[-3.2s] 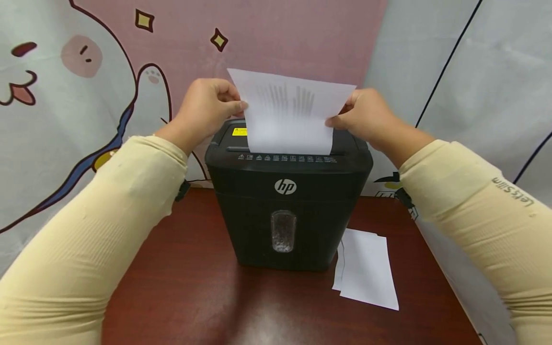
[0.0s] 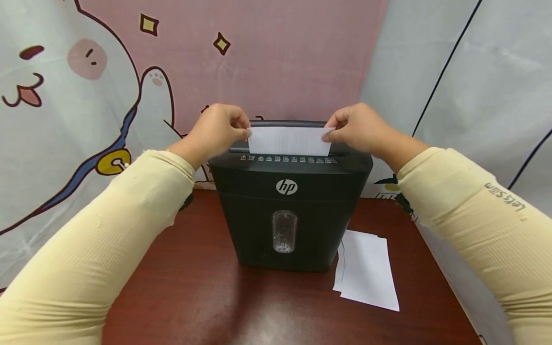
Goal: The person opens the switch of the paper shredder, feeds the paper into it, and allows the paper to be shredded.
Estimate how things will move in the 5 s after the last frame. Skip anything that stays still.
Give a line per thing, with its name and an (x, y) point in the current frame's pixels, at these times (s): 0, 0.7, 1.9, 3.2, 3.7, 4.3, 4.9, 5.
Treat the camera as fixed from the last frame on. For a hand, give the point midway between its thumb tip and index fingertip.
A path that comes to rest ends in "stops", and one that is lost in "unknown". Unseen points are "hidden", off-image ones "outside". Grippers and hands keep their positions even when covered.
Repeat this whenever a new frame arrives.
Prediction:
left hand: (254, 133) (254, 140) (246, 145) (240, 166) (239, 170) stops
right hand: (329, 138) (328, 148) (349, 139) (397, 157) (404, 183) (405, 222) (399, 246) (397, 249)

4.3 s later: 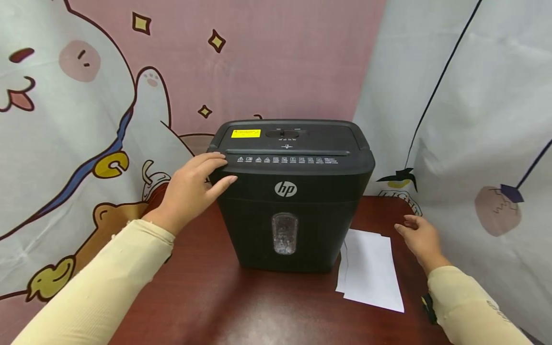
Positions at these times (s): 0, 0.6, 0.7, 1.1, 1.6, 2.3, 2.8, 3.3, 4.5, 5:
white paper sheet with torn edge: (371, 271) (371, 271) (371, 271) (371, 271) (370, 270) (371, 268) (370, 268) (372, 269) (379, 264) (397, 258)
right hand: (409, 221) (403, 246) (401, 249) (395, 260) (396, 268) (395, 275) (397, 274) (402, 275) (405, 270) (425, 264)

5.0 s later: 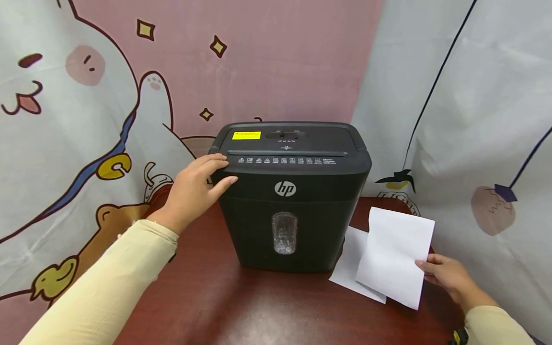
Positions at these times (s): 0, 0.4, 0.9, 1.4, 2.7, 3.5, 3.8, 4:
white paper sheet with torn edge: (395, 257) (407, 252) (415, 235) (428, 215) (412, 137) (374, 91) (351, 89) hidden
left hand: (236, 173) (237, 174) (237, 174) (237, 174) (258, 145) (279, 103) (288, 93) unknown
right hand: (422, 263) (436, 262) (447, 244) (459, 226) (450, 147) (414, 112) (394, 111) unknown

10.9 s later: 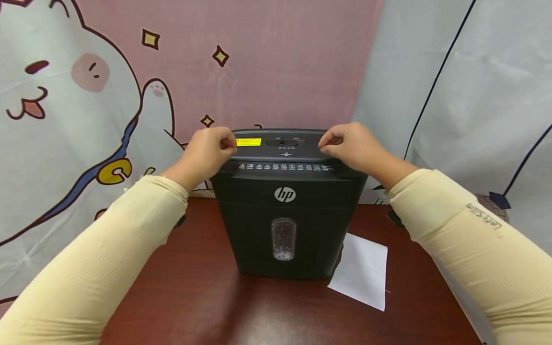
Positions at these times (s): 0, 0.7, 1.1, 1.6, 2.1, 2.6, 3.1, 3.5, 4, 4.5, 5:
left hand: (240, 150) (236, 156) (234, 159) (235, 170) (231, 177) stops
right hand: (328, 149) (353, 146) (374, 146) (388, 161) (395, 183) (402, 204) (404, 229) (400, 248) (396, 268) (389, 277) (389, 274)

